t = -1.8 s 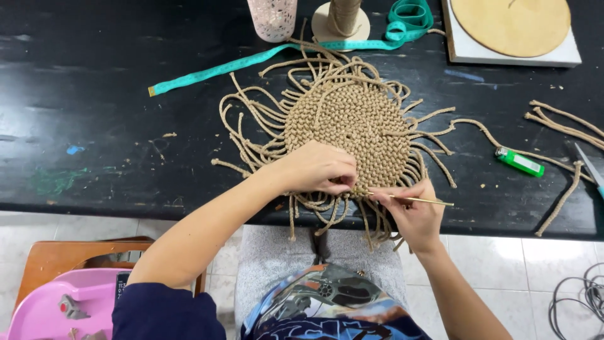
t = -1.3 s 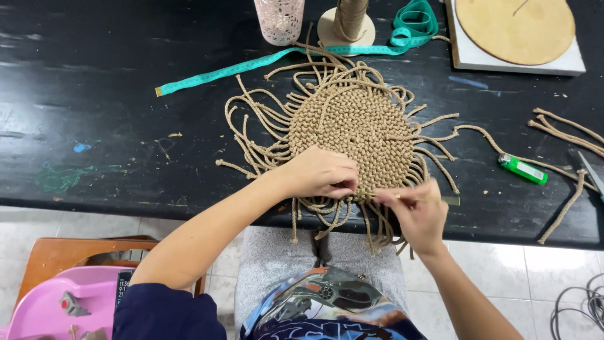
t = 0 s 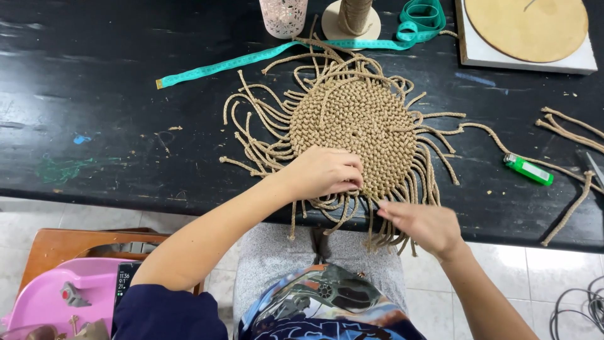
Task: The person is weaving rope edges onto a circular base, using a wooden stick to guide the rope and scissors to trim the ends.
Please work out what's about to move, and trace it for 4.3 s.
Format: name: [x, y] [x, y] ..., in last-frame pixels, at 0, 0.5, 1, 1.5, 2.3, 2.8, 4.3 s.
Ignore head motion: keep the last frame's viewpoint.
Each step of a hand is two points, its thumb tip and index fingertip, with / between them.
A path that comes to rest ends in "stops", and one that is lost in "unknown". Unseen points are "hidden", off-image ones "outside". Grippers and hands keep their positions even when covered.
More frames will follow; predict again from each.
thin gold hook stick: [396, 212] [426, 197] [425, 181] [392, 165] stops
left hand: [357, 187]/[354, 186] [360, 190]/[356, 187] [360, 186]/[354, 184] [363, 184]/[357, 182] [363, 181]/[364, 179] [364, 178]/[366, 169] [359, 154]/[361, 140]
right hand: [391, 213]/[386, 214] [388, 191]/[410, 200] [399, 177]/[414, 179] [388, 171]/[382, 167] [375, 195]/[377, 179] [379, 191]/[375, 181] [381, 194]/[376, 180]

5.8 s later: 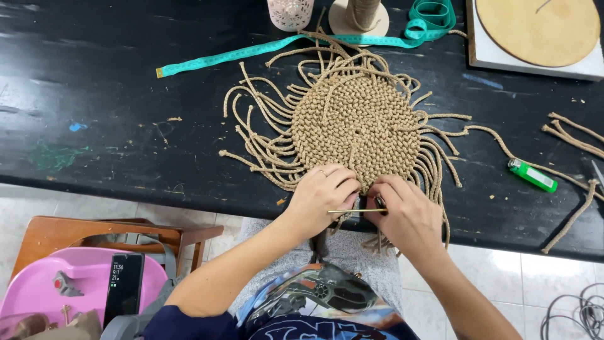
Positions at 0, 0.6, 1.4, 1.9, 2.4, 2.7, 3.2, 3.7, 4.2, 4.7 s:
thin gold hook stick: [373, 211] [394, 218] [432, 133] [399, 130] [378, 127] [369, 132] [372, 138] [395, 151] [409, 149] [412, 159]
left hand: [358, 192]/[356, 186] [353, 185]/[361, 175] [362, 182]/[353, 175] [354, 177]/[348, 179] [355, 179]/[350, 172] [355, 177]/[351, 173] [354, 180]/[351, 178] [357, 177]/[353, 176] [357, 175]/[356, 176] [356, 183]/[353, 180]
right hand: [366, 197]/[374, 193] [379, 202]/[380, 187] [423, 132]/[405, 153] [381, 150]/[384, 137] [367, 146]/[363, 143] [361, 153]/[358, 140] [366, 151]/[364, 141] [382, 162]/[384, 152] [395, 158]/[405, 147] [399, 160]/[410, 154]

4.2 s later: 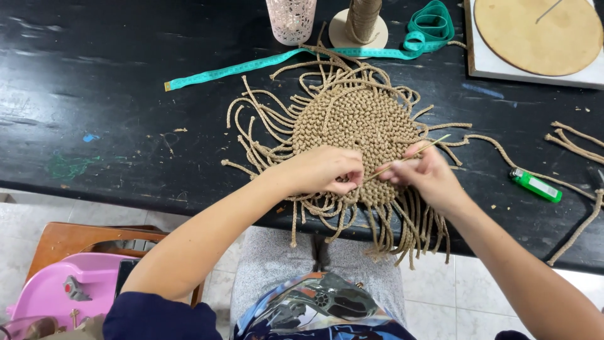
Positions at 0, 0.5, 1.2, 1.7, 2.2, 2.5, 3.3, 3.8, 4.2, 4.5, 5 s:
thin gold hook stick: [408, 158] [411, 168] [358, 172] [363, 168] [365, 169] [367, 165] [363, 160] [379, 210] [381, 219] [422, 155] [382, 146]
left hand: [356, 184]/[355, 185] [354, 192]/[352, 189] [352, 190]/[348, 187] [353, 192]/[349, 188] [354, 192]/[348, 189] [354, 191]/[349, 189] [352, 198]/[350, 194] [352, 205]/[357, 190] [352, 187]/[353, 175] [357, 185]/[353, 176] [351, 191]/[349, 189]
right hand: [394, 167]/[404, 156] [398, 169]/[409, 163] [354, 183]/[350, 179] [356, 186]/[364, 181] [357, 183]/[360, 179] [361, 182]/[364, 182] [359, 175]/[362, 183] [380, 208]/[367, 197] [380, 230]/[371, 211] [417, 157]/[404, 167] [384, 150]/[380, 141]

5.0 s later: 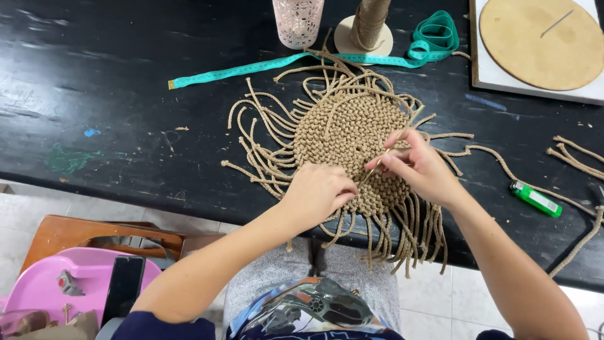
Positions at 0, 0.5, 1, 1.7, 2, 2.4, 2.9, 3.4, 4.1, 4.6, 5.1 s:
thin gold hook stick: [387, 153] [372, 138] [349, 160] [371, 149] [376, 152] [389, 155] [398, 158] [407, 173] [395, 159] [411, 177] [408, 170]
left hand: [354, 197]/[352, 194] [348, 198]/[348, 197] [347, 195]/[346, 198] [355, 191]/[353, 187] [356, 191]/[354, 186] [356, 178]/[355, 179] [362, 189]/[361, 187] [360, 189]/[358, 186] [358, 191]/[357, 186] [363, 184]/[362, 184] [362, 189]/[364, 190]
right hand: [389, 156]/[385, 148] [363, 156]/[364, 145] [341, 160]/[338, 148] [362, 159]/[363, 146] [365, 160]/[369, 150] [377, 165]/[384, 153] [381, 165]/[393, 152] [394, 177]/[408, 166] [380, 166]/[390, 156] [395, 180]/[411, 172] [392, 174]/[404, 164]

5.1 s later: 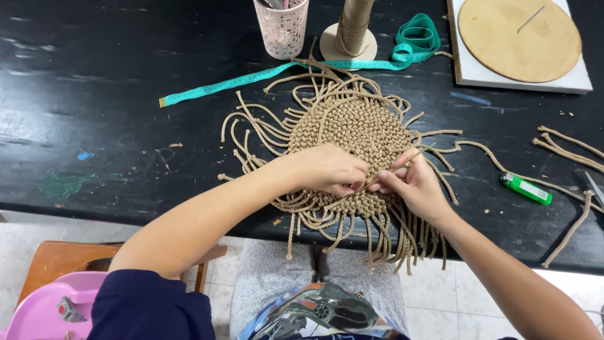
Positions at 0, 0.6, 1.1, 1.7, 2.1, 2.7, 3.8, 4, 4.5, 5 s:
thin gold hook stick: [396, 168] [402, 173] [405, 176] [396, 168] [404, 176] [412, 176] [374, 227] [374, 229] [366, 231] [403, 256]
left hand: [353, 190]/[356, 191] [352, 186]/[354, 186] [351, 189]/[354, 188] [350, 186]/[356, 186] [351, 186]/[358, 181] [349, 187]/[354, 183] [351, 202]/[355, 193] [348, 199]/[351, 190] [346, 199]/[354, 196] [346, 228]/[362, 196]
right hand: [381, 174]/[393, 163] [388, 173]/[400, 166] [388, 178]/[400, 170] [385, 168]/[395, 163] [390, 176]/[403, 169] [401, 172]/[412, 168] [361, 214]/[371, 201] [363, 218]/[373, 205] [363, 212]/[370, 203] [388, 224]/[381, 213]

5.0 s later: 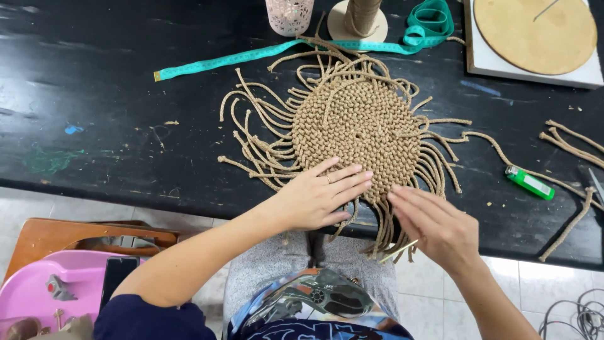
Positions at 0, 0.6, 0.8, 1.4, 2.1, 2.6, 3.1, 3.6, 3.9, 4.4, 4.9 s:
thin gold hook stick: [411, 245] [404, 246] [403, 244] [392, 228] [423, 128] [398, 124] [377, 124] [373, 130] [375, 132] [397, 140] [400, 136]
left hand: [353, 215]/[371, 183] [357, 231]/[373, 181] [355, 214]/[370, 169] [357, 177]/[357, 163] [359, 172]/[351, 171] [350, 167]/[347, 168] [354, 165]/[350, 164] [354, 177]/[347, 170] [353, 172]/[345, 171] [357, 163]/[353, 169] [361, 167]/[361, 167]
right hand: [396, 212]/[390, 201] [386, 219]/[373, 203] [391, 218]/[379, 203] [376, 203]/[369, 187] [406, 142]/[405, 129] [387, 136]/[391, 124] [367, 138]/[366, 127] [364, 141]/[366, 128] [367, 146]/[368, 134] [381, 151]/[395, 136] [385, 148]/[396, 133]

